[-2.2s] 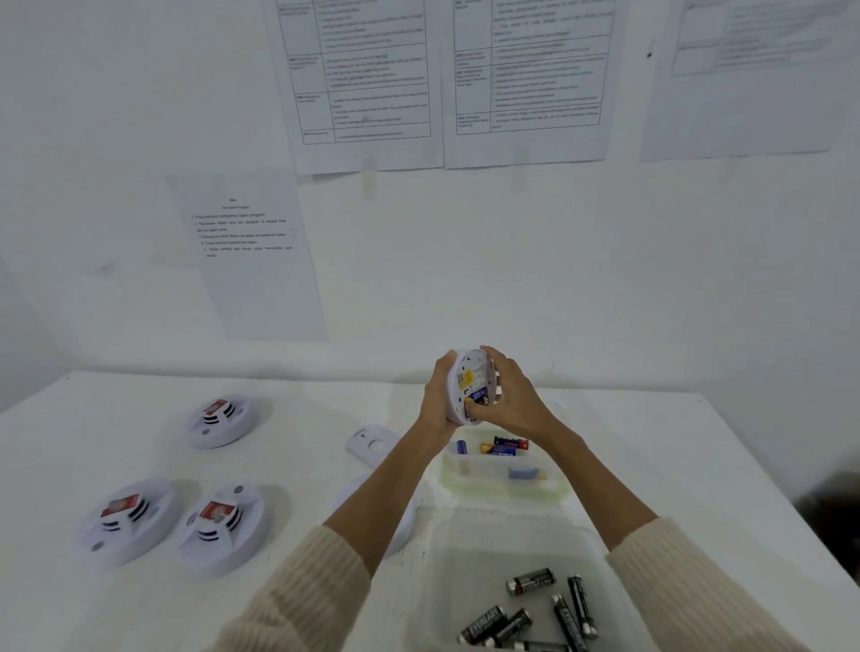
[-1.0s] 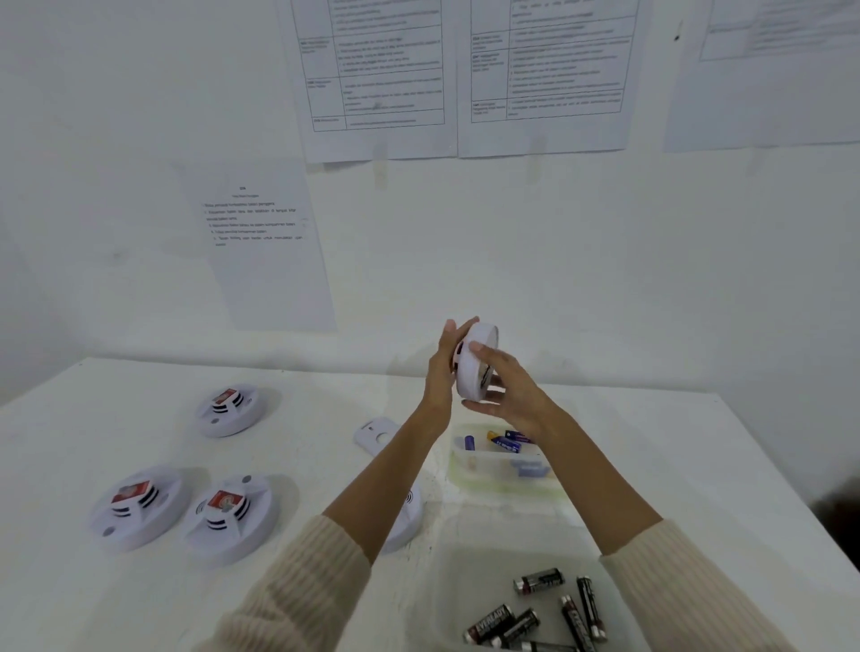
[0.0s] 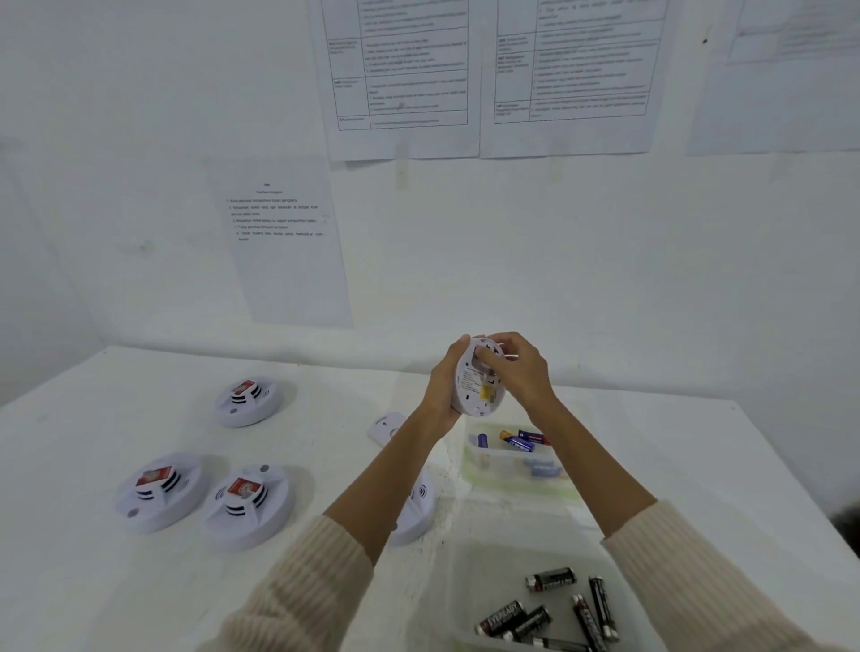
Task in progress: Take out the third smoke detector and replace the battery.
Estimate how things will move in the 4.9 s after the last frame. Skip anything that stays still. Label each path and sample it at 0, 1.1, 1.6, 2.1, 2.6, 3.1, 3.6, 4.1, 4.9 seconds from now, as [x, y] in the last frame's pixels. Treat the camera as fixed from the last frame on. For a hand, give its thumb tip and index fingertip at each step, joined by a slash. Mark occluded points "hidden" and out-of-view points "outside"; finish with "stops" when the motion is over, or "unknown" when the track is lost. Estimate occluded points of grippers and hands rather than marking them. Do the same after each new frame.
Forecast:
white round smoke detector: [478, 376] [466, 379] [455, 403] [459, 477] [441, 538] [443, 543] [459, 511] [475, 494] [472, 532]
black AA battery: [500, 618] [500, 618] [500, 618] [500, 618] [501, 605] [502, 591] [533, 491] [474, 479] [473, 517]
left hand: [466, 344]/[495, 351] [445, 343]/[475, 348] [421, 368]/[462, 373] [422, 430]/[473, 438] [405, 474]/[456, 490] [416, 483]/[459, 476] [420, 459]/[481, 475] [430, 453]/[488, 451] [470, 499]/[497, 473]
right hand: [477, 347]/[486, 341] [503, 401]/[497, 351] [522, 423]/[505, 387] [532, 509]/[513, 473] [507, 608]/[482, 584] [505, 604]/[481, 595] [530, 479]/[532, 453] [507, 460]/[498, 474] [490, 513]/[497, 489]

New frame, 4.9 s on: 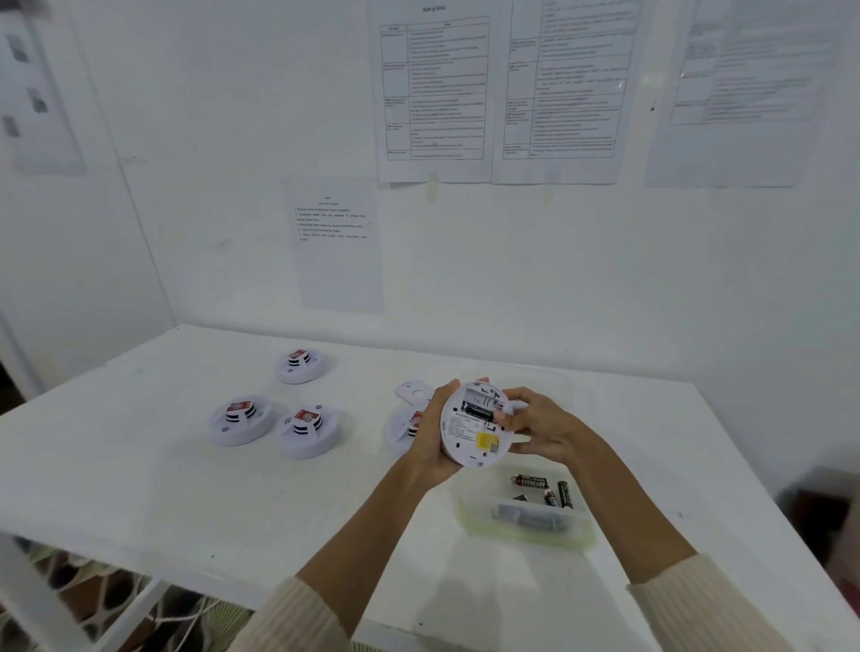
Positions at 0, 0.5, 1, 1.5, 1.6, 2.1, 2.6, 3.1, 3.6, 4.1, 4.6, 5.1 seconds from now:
black AA battery: [531, 481] [531, 481] [517, 464] [464, 391] [461, 392] [480, 398] [488, 395] [475, 396] [472, 379] [461, 390] [466, 393] [471, 396]
left hand: [476, 386]/[494, 387] [454, 382]/[479, 390] [438, 387]/[471, 390] [467, 373]/[478, 381] [452, 378]/[472, 386] [466, 381]/[487, 390] [466, 383]/[495, 389] [468, 386]/[487, 387] [455, 377]/[484, 381] [462, 387]/[476, 387] [447, 386]/[472, 396] [447, 383]/[483, 392]
right hand: [488, 419]/[494, 403] [494, 406]/[501, 426] [519, 464]/[503, 454] [463, 387]/[450, 382] [458, 388]/[447, 388] [464, 388]/[472, 378] [467, 390]/[485, 371] [488, 403]/[474, 383] [480, 383]/[464, 365] [464, 397]/[450, 373] [457, 394]/[448, 390] [452, 392]/[458, 383]

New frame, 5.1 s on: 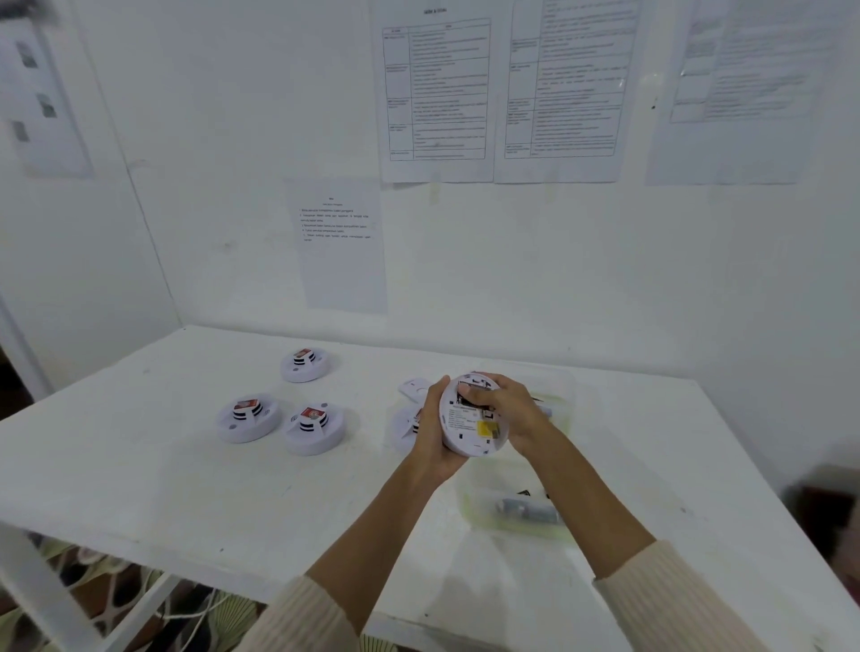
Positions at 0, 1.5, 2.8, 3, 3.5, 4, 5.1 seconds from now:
white round smoke detector: [473, 414] [410, 378] [372, 340] stops
white mounting plate: [415, 390] hidden [424, 372] [425, 361] [385, 332] [387, 338] [379, 337]
black AA battery: [472, 402] [408, 368] [372, 333] [371, 333] hidden hidden hidden
black AA battery: [474, 393] [409, 359] [372, 325] [371, 325] hidden hidden hidden
left hand: [451, 380]/[486, 389] [399, 343]/[425, 351] [362, 320]/[389, 324] [360, 319]/[387, 322] [365, 312]/[389, 315] stops
right hand: [456, 389]/[462, 380] [427, 354]/[419, 350] [401, 382]/[427, 359] [408, 364]/[430, 343] [370, 343]/[383, 308] [369, 344]/[385, 315] [365, 346]/[371, 320]

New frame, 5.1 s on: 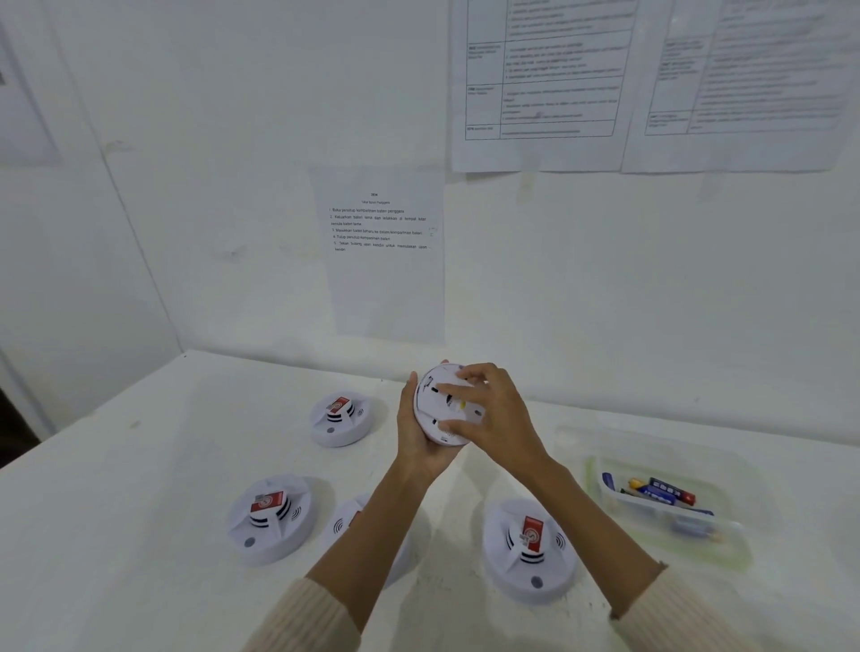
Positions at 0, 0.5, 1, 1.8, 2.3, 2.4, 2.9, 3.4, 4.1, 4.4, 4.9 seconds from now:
white round smoke detector: [449, 405] [452, 409] [455, 400] [446, 383] [463, 394] [469, 382] [487, 400] [504, 386] [528, 395] stops
white mounting plate: [453, 401] [455, 405] [459, 397] [449, 380] [462, 380] hidden hidden hidden hidden hidden hidden
left hand: [435, 373]/[464, 366] [441, 378]/[466, 370] [433, 368]/[464, 370] [416, 359]/[455, 353] [439, 380]/[474, 377] [443, 378]/[473, 373] [477, 377]/[499, 378] [509, 383]/[493, 361] [535, 390]/[517, 362] [533, 393]/[517, 360] [524, 391]/[509, 365]
right hand: [438, 420]/[442, 377] [438, 422]/[441, 394] [434, 412]/[475, 354] [426, 411]/[467, 330] [479, 398]/[477, 370] [483, 380]/[487, 365] [506, 369]/[502, 357] [501, 407]/[522, 351] [524, 422]/[544, 357] stops

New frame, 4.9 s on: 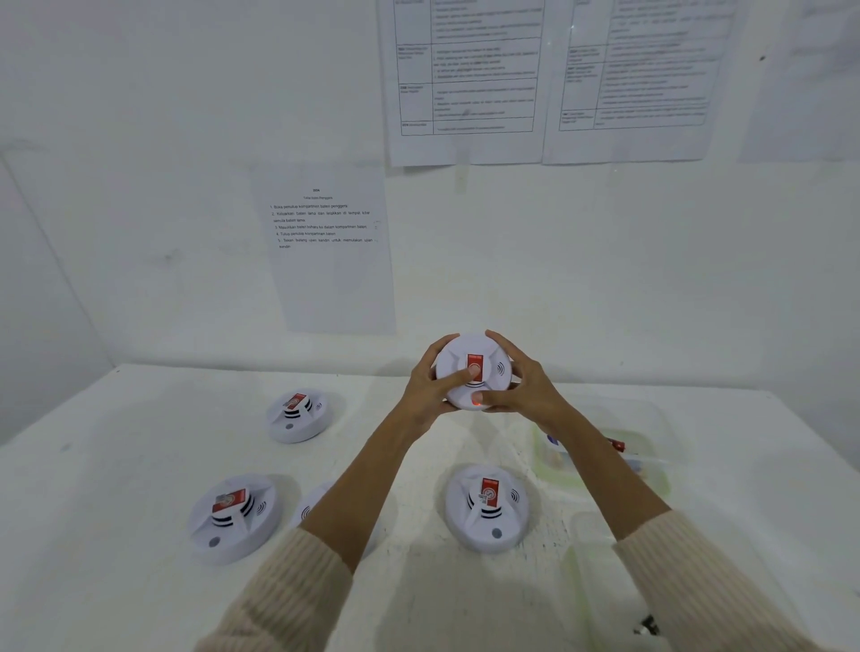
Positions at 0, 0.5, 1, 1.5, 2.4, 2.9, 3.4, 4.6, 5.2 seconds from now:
white round smoke detector: [473, 371] [473, 373] [472, 373] [468, 373] [472, 375] [474, 373] [473, 375] [360, 413] [371, 423]
left hand: [473, 366]/[458, 345] [475, 368]/[462, 341] [482, 361]/[460, 342] [471, 369]/[456, 342] [478, 370]/[462, 344] [476, 368]/[461, 342] [476, 367]/[462, 343] [364, 448]/[348, 398] [366, 457]/[358, 407]
right hand: [471, 395]/[485, 335] [475, 379]/[485, 333] [475, 373]/[483, 332] [473, 375]/[480, 334] [476, 379]/[484, 336] [476, 375]/[484, 334] [476, 377]/[484, 337] [356, 453]/[372, 400] [365, 460]/[394, 403]

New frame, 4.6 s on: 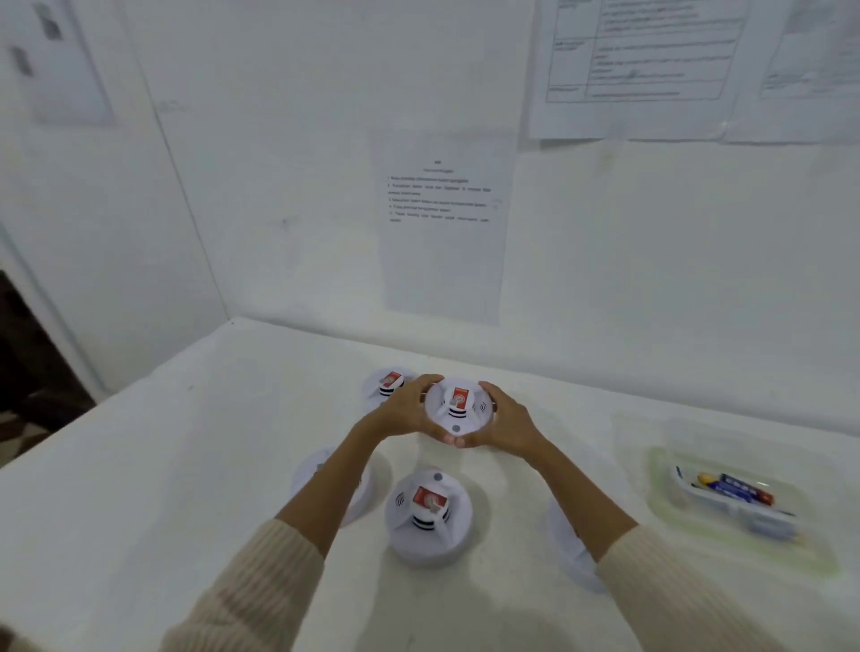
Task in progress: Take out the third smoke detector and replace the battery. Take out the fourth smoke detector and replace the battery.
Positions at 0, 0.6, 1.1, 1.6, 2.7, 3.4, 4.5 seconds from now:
white round smoke detector: [458, 405] [466, 416] stops
white round smoke detector: [429, 514] [429, 514] [429, 514] [429, 514] [432, 519] [469, 555] [461, 597]
white mounting plate: hidden hidden hidden hidden hidden [476, 543] [466, 584]
left hand: [462, 444]/[444, 385] [459, 450]/[452, 395] [461, 449]/[454, 401] [463, 435]/[454, 387] [447, 565]/[412, 468] [442, 519]/[506, 492] [432, 531]/[488, 539]
right hand: [452, 447]/[470, 392] [457, 454]/[490, 397] [459, 457]/[490, 401] [448, 436]/[483, 392] [455, 565]/[459, 472] [452, 586]/[483, 477] outside/[460, 514]

